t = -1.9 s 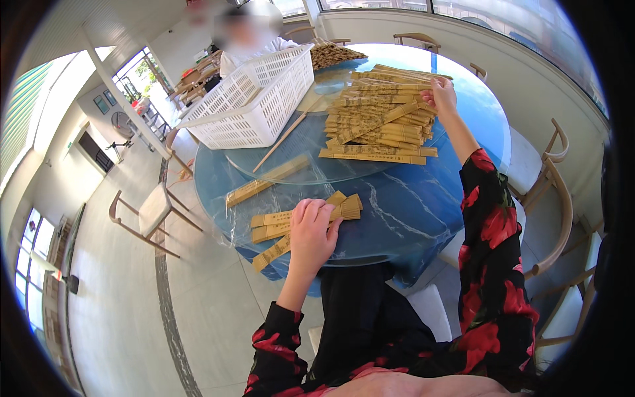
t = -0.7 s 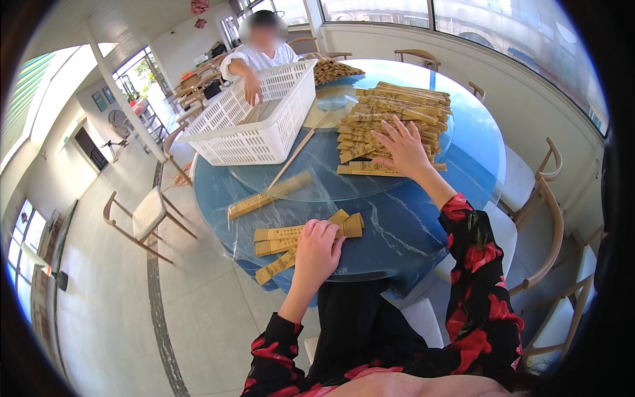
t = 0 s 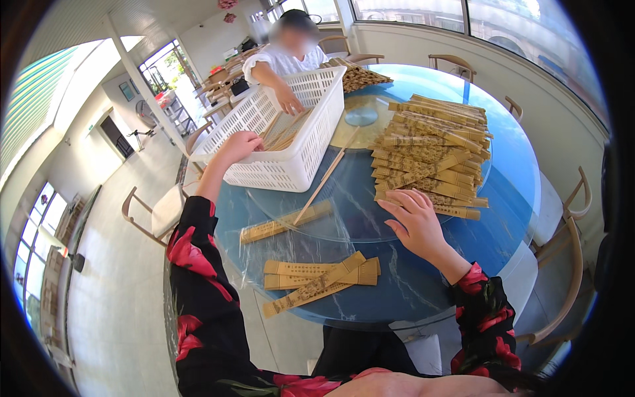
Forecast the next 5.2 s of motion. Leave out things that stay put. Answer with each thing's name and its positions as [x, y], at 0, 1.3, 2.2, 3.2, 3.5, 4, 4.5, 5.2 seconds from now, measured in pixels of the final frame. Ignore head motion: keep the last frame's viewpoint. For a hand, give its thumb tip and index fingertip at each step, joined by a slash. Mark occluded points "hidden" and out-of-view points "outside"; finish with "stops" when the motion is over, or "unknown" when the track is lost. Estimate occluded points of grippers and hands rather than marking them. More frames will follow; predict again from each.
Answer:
bunch of wooden chopsticks: hidden hidden [260, 135] [255, 75] [278, 60] [338, 183] [336, 181] [315, 196]
left hand: [259, 147]/[259, 146] [263, 160]/[256, 158] [264, 145]/[261, 147] [257, 72]/[253, 81] [281, 63]/[275, 72] [328, 198]/[321, 189] [328, 200]/[325, 173] [302, 235]/[293, 227]
right hand: [390, 222]/[383, 202] [405, 272]/[393, 255] [403, 284]/[393, 271] [399, 277]/[391, 270] [399, 273]/[392, 267] [398, 257]/[392, 254] [406, 250]/[400, 247] [387, 228]/[375, 222]

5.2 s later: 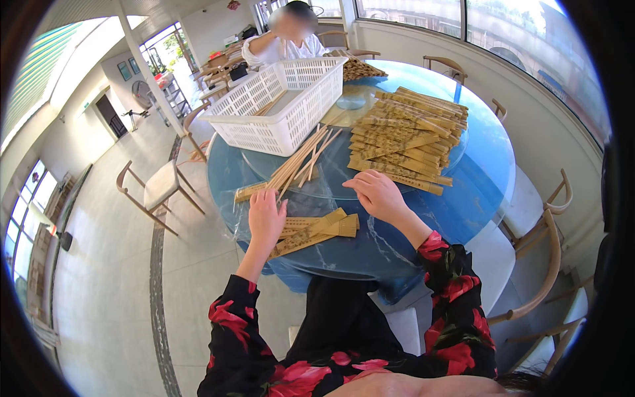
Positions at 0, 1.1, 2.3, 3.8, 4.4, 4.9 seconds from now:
wooden chopstick: hidden [360, 196] [352, 210] [363, 196] [350, 204] [351, 208]
printed brown paper chopstick sleeve: [306, 234] [296, 236] [306, 226] [304, 223] [307, 223] [310, 218]
left hand: [282, 202]/[275, 194] [314, 229]/[309, 218] [336, 216]/[339, 211] [336, 215]/[333, 204] [339, 220]/[339, 201] [344, 228]/[343, 209]
right hand: [357, 194]/[346, 188] [356, 196]/[358, 194] [351, 216]/[352, 218] [355, 197]/[357, 197] [352, 215]/[354, 213] [351, 217]/[352, 219]

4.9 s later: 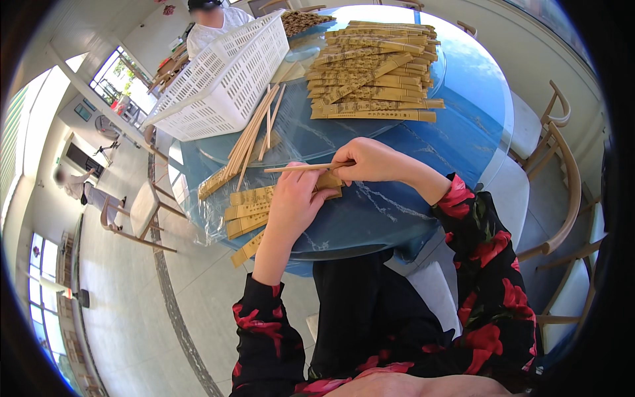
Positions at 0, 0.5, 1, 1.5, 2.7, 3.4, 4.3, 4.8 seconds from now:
wooden chopstick: [334, 166] [337, 165] [335, 157] [335, 157] [336, 154] [359, 146] [358, 164] [355, 160]
printed brown paper chopstick sleeve: [285, 192] [290, 188] [284, 196] [287, 193] [282, 196] [276, 187] [275, 200] [262, 183]
left hand: [333, 191]/[324, 169] [332, 191]/[324, 174] [329, 185]/[327, 159] [327, 184]/[324, 164] [321, 181]/[315, 168] [302, 172]/[292, 161] [311, 185]/[314, 169] [299, 174]/[298, 165]
right hand: [337, 176]/[339, 178] [336, 179]/[341, 175] [336, 170]/[339, 167] [337, 169]/[338, 171] [329, 162]/[333, 167] [363, 140]/[363, 151] [344, 174]/[341, 174] [343, 165]/[340, 164]

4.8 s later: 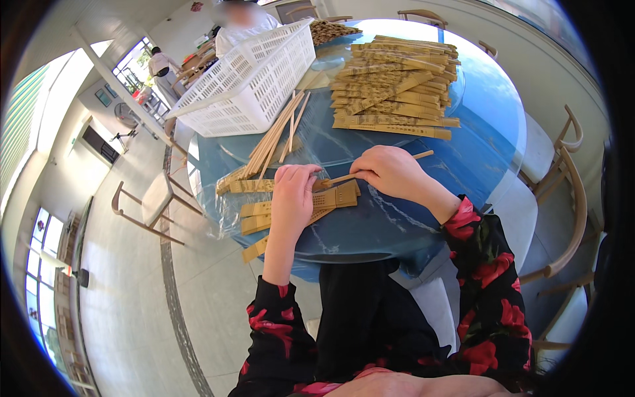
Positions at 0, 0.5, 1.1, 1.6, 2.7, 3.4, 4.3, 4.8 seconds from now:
wooden chopstick: [372, 171] [370, 172] [378, 177] [378, 176] [302, 196] hidden hidden hidden
wooden chopstick: hidden hidden hidden hidden hidden hidden [336, 87] [367, 103]
printed brown paper chopstick sleeve: [281, 185] [290, 184] [299, 193] [296, 191] [302, 197] [302, 203] [304, 203] [299, 203]
left hand: [318, 179]/[318, 171] [321, 181]/[322, 176] [338, 187]/[342, 179] [330, 187]/[333, 181] [325, 181]/[324, 182] [337, 187]/[336, 183] [339, 182]/[339, 178] [326, 180]/[326, 176]
right hand: [360, 174]/[357, 174] [353, 178]/[352, 168] [352, 186]/[346, 182] [353, 186]/[343, 176] [356, 171]/[346, 170] [352, 166]/[345, 159] [343, 84]/[334, 79] [367, 107]/[355, 105]

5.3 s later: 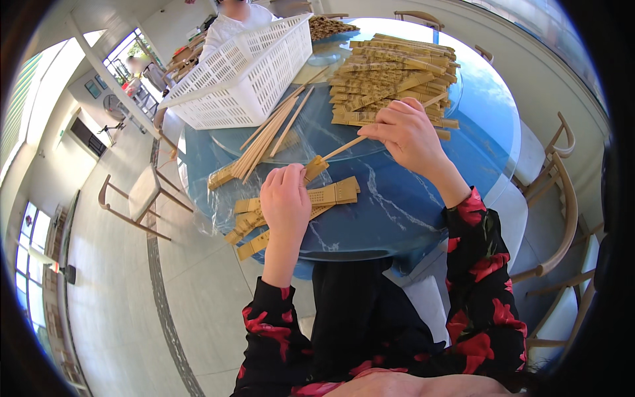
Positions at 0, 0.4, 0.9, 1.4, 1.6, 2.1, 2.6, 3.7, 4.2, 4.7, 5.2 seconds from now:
wooden chopstick: [385, 126] [386, 128] [370, 156] [372, 142] [354, 169] [320, 175] [297, 192] hidden hidden hidden hidden
printed brown paper chopstick sleeve: [277, 200] [282, 200] [290, 199] [282, 203] [291, 202] [284, 203] [291, 201] [307, 180] [305, 184] [299, 193] [379, 106]
left hand: [300, 172]/[300, 170] [321, 175]/[310, 167] [337, 185]/[328, 172] [330, 179]/[322, 167] [340, 185]/[333, 171] [333, 180]/[325, 167] [332, 184]/[325, 169] [312, 182]/[312, 172] [313, 183]/[315, 177] [324, 181]/[326, 166] [295, 170]/[294, 163]
right hand: [377, 135]/[366, 134] [376, 138]/[367, 137] [358, 167]/[350, 159] [376, 141]/[379, 138] [357, 171]/[354, 167] [371, 137]/[363, 143] [347, 158]/[338, 167] [360, 151]/[343, 153] [361, 155]/[349, 155] [354, 173]/[345, 167] [414, 106]/[403, 89]

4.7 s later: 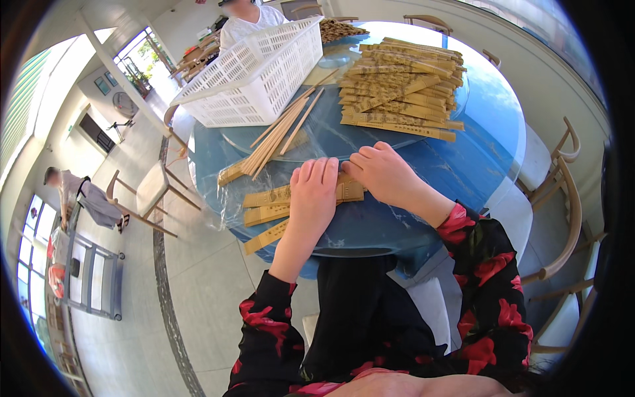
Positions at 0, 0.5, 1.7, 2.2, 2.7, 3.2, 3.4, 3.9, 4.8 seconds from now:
printed brown paper chopstick sleeve: [308, 190] [387, 108] stops
printed brown paper chopstick sleeve: [304, 194] [304, 194] [303, 193] [325, 168] [260, 187] [273, 186] [292, 184] [269, 171] [284, 193]
left hand: [331, 180]/[334, 165] [304, 168]/[303, 160] [331, 187]/[331, 181] [313, 177]/[315, 170] [295, 172]/[301, 175] [301, 179]/[301, 183] [308, 176]/[307, 172] [296, 173]/[296, 162] [331, 184]/[329, 186]
right hand: [362, 172]/[352, 166] [421, 108]/[411, 91] [355, 180]/[353, 175] [375, 134]/[374, 129] [359, 148]/[346, 148] [349, 179]/[332, 161] [352, 176]/[339, 161] [349, 184]/[335, 177] [345, 182]/[344, 186]

